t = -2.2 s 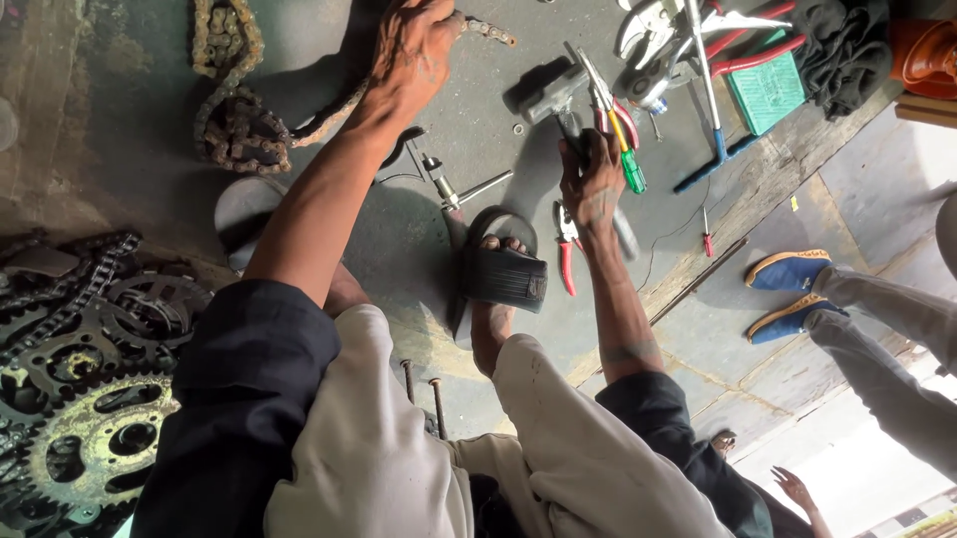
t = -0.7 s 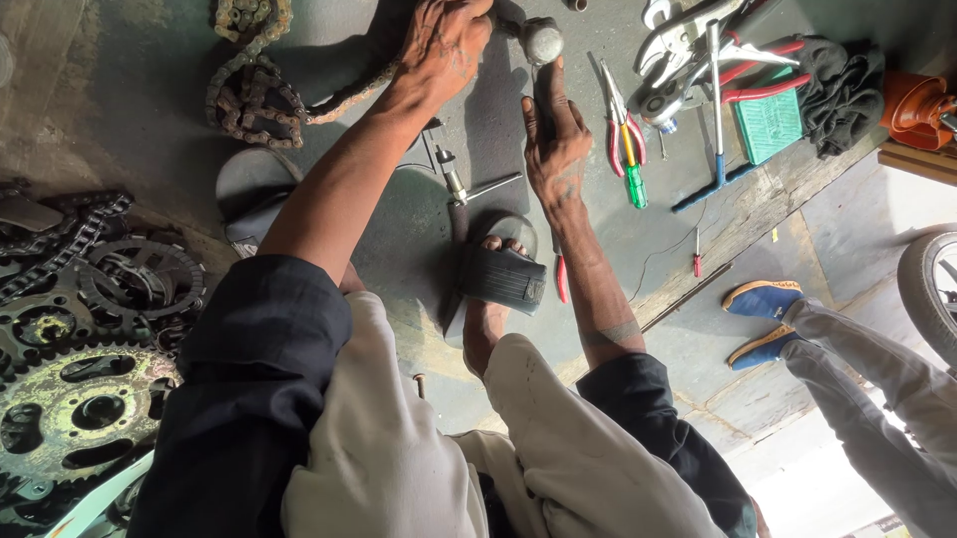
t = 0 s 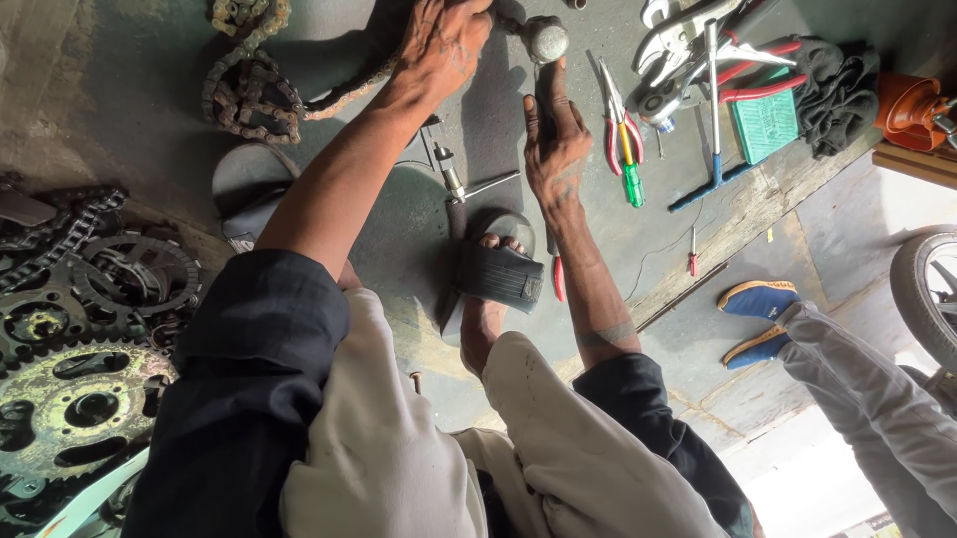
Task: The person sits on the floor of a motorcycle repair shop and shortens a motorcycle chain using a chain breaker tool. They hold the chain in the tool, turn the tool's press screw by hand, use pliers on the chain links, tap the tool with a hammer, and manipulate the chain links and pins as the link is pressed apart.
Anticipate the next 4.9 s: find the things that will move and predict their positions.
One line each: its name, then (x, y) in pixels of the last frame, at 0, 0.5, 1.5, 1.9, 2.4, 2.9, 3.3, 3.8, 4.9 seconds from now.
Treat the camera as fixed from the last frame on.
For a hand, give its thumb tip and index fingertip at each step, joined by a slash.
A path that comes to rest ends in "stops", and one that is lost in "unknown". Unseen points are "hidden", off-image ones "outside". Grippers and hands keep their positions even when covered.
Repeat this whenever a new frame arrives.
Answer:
steel hammer: (547, 63) (583, 77) (546, 61) (551, 58) (551, 55) (550, 54) (605, 71) (552, 58) (603, 63)
left hand: (472, 23)/(470, 30) (468, 31)/(466, 39) (477, 28)/(474, 32) (480, 23)/(476, 28) (481, 24)/(480, 23) (476, 28)/(474, 29) (474, 24)/(473, 27) (477, 32)/(474, 32) (473, 16)/(477, 8)
right hand: (525, 104)/(544, 82) (547, 104)/(561, 75) (530, 97)/(568, 58) (534, 99)/(570, 60) (534, 97)/(570, 57) (531, 97)/(565, 56) (569, 108)/(580, 87) (538, 101)/(571, 62) (577, 112)/(586, 90)

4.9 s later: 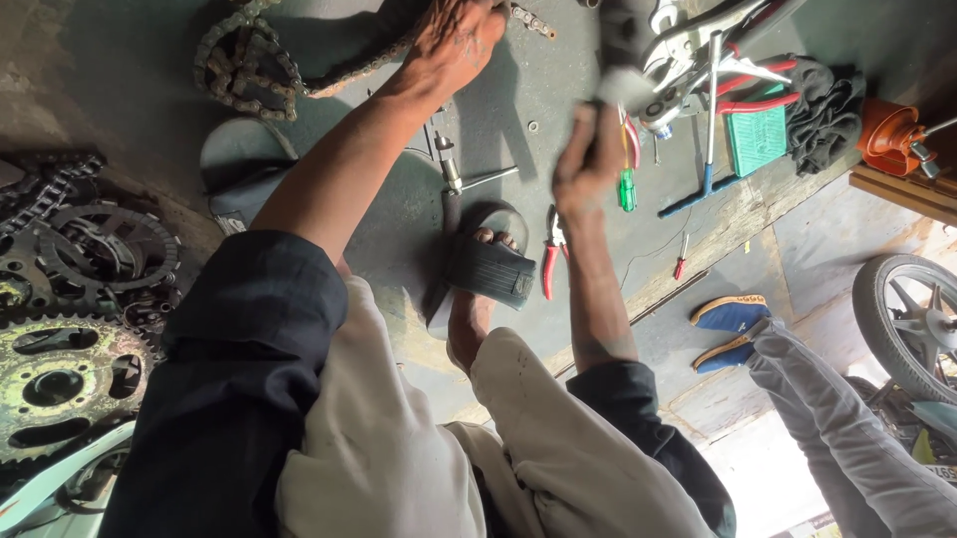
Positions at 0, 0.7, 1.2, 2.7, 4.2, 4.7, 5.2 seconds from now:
rusty motorcycle chain: (251, 70) (263, 73) (250, 62) (250, 62) hidden hidden (283, 60)
steel hammer: (622, 75) (556, 118) stops
T-handle press screw: (453, 176) (453, 176) (470, 170) (580, 138) (573, 16) stops
left hand: (487, 14)/(491, 6) (495, 21)/(494, 18) (475, 53)/(508, 13) (473, 168)/(474, 136) unknown
right hand: (588, 120)/(599, 99) (555, 151)/(569, 122) (455, 178)/(471, 158) (566, 139)/(569, 141) (585, 33)/(588, 17) stops

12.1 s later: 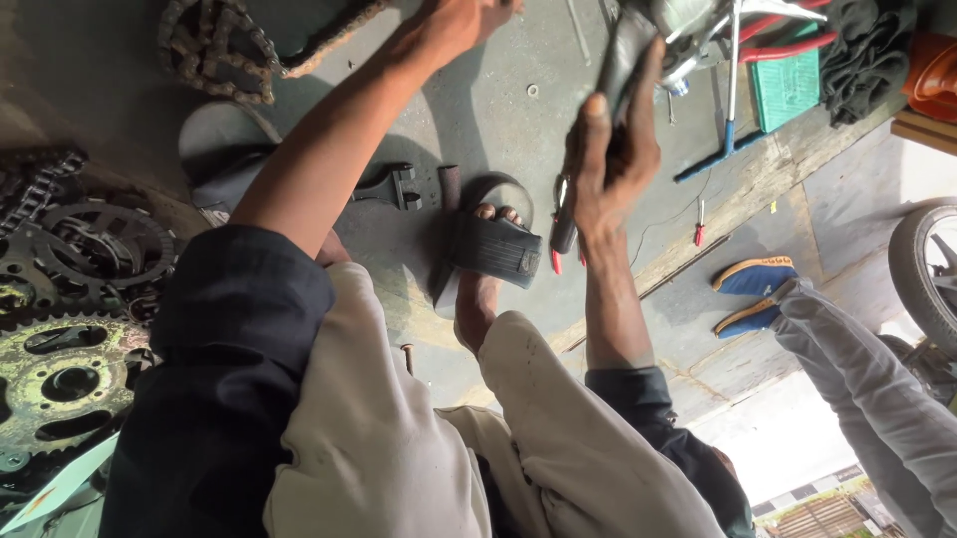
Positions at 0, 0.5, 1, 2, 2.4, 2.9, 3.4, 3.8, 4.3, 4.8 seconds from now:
rusty motorcycle chain: (227, 57) (227, 57) (227, 57) (227, 57) (171, 212) hidden hidden hidden hidden hidden
steel hammer: (621, 67) (601, 110) (601, 111) (586, 210) stops
T-handle press screw: hidden (544, 58) (521, 83) stops
dark chain breaker body: (389, 187) (389, 187) (389, 187) (436, 258) hidden hidden hidden hidden hidden hidden
short hex sleeve bolt: hidden hidden hidden (548, 308) hidden hidden hidden outside outside outside
right hand: (596, 108)/(660, 51) (582, 157)/(618, 133) (589, 159)/(614, 135) (472, 191)/(468, 136) outside outside outside outside outside outside

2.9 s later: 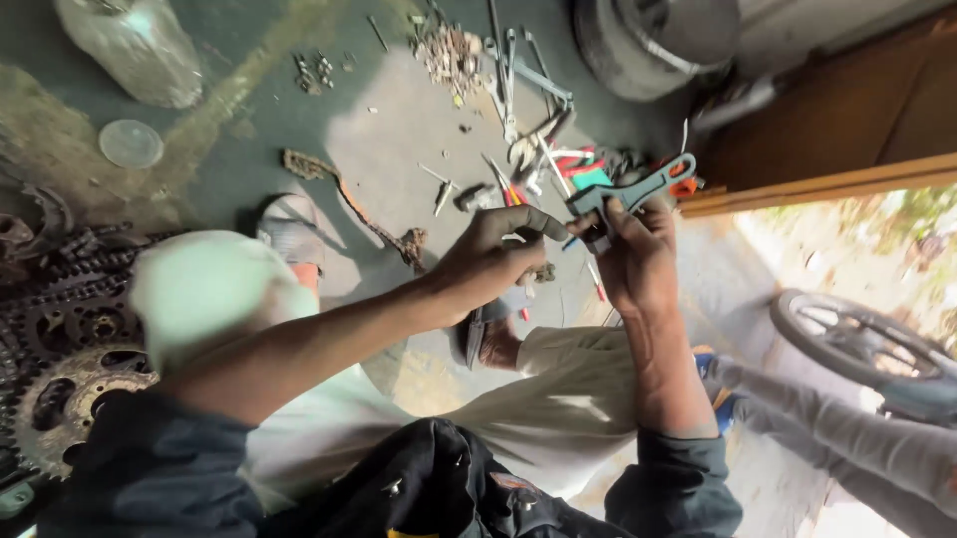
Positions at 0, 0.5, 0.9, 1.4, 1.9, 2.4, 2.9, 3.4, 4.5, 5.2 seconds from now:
rusty motorcycle chain: (359, 212) (359, 212) (359, 212) (359, 212) (359, 212) (359, 212) (359, 212) (359, 212) (547, 273) (414, 209)
dark chain breaker body: (625, 194) (641, 219) (619, 245) (585, 219) (584, 218) (550, 245) (554, 259) (550, 284) (770, 291) (519, 268)
short hex sleeve bolt: hidden hidden (514, 188) (514, 179) (520, 183) (535, 201) (541, 227) (548, 275) hidden (567, 235)
left hand: (545, 259)/(566, 243) (467, 236)/(516, 213) (517, 197)/(523, 167) (524, 187)/(530, 209) (531, 195)/(534, 205) (526, 201)/(541, 200) (547, 241)/(553, 214) (541, 293)/(559, 262) (541, 273)/(546, 256) (535, 253)/(538, 218)
right hand: (616, 207)/(616, 191) (615, 246)/(621, 237) (597, 260)/(615, 255) (580, 262)/(591, 251) (585, 237)/(570, 234) (530, 275)/(521, 264) (517, 284)/(528, 233) (522, 295)/(515, 262) (856, 282)/(806, 245) (550, 232)/(555, 218)

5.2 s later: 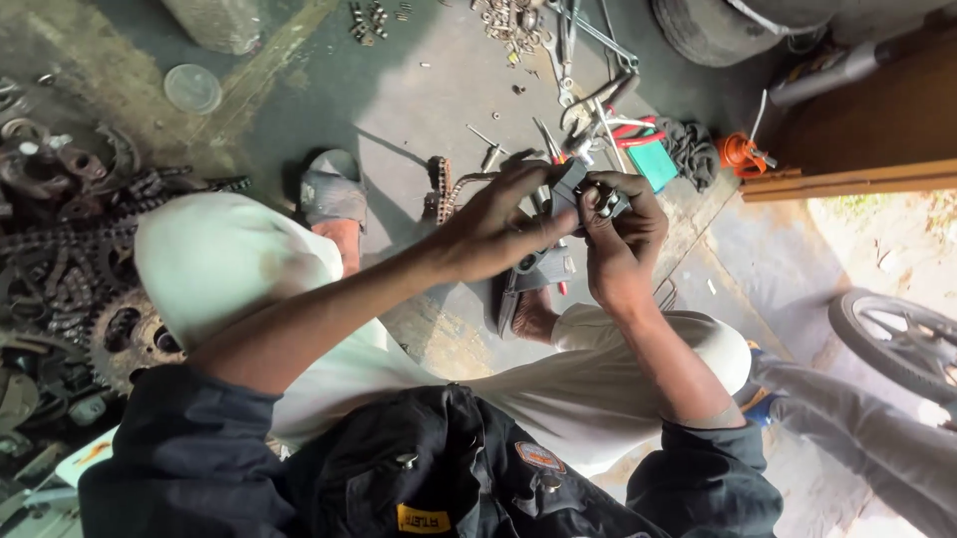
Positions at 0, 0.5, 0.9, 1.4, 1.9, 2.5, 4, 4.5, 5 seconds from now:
T-handle press screw: (492, 152) (492, 152) (492, 152) (492, 152) (492, 152) (492, 152) (496, 141) (546, 163) (677, 221)
dark chain breaker body: (553, 217) (546, 212) (555, 189) (547, 217) (552, 217) (558, 219) (549, 159) (537, 184) (542, 185)
short hex sleeve bolt: (607, 202) (586, 217) (594, 206) (590, 208) (578, 206) (572, 198) (542, 129) (531, 152) hidden
left hand: (572, 218)/(577, 185) (559, 234)/(567, 179) (562, 216)/(570, 165) (559, 194)/(564, 162) (554, 203)/(562, 168) (554, 205)/(583, 170) (540, 132)/(544, 117) (525, 156)/(527, 142) (530, 159)/(534, 144)
right hand: (589, 199)/(595, 184) (569, 209)/(580, 188) (581, 203)/(576, 184) (577, 214)/(568, 198) (570, 216)/(577, 197) (567, 218)/(578, 203) (483, 146)/(497, 132) (656, 62)/(664, 33) (629, 232)/(654, 227)

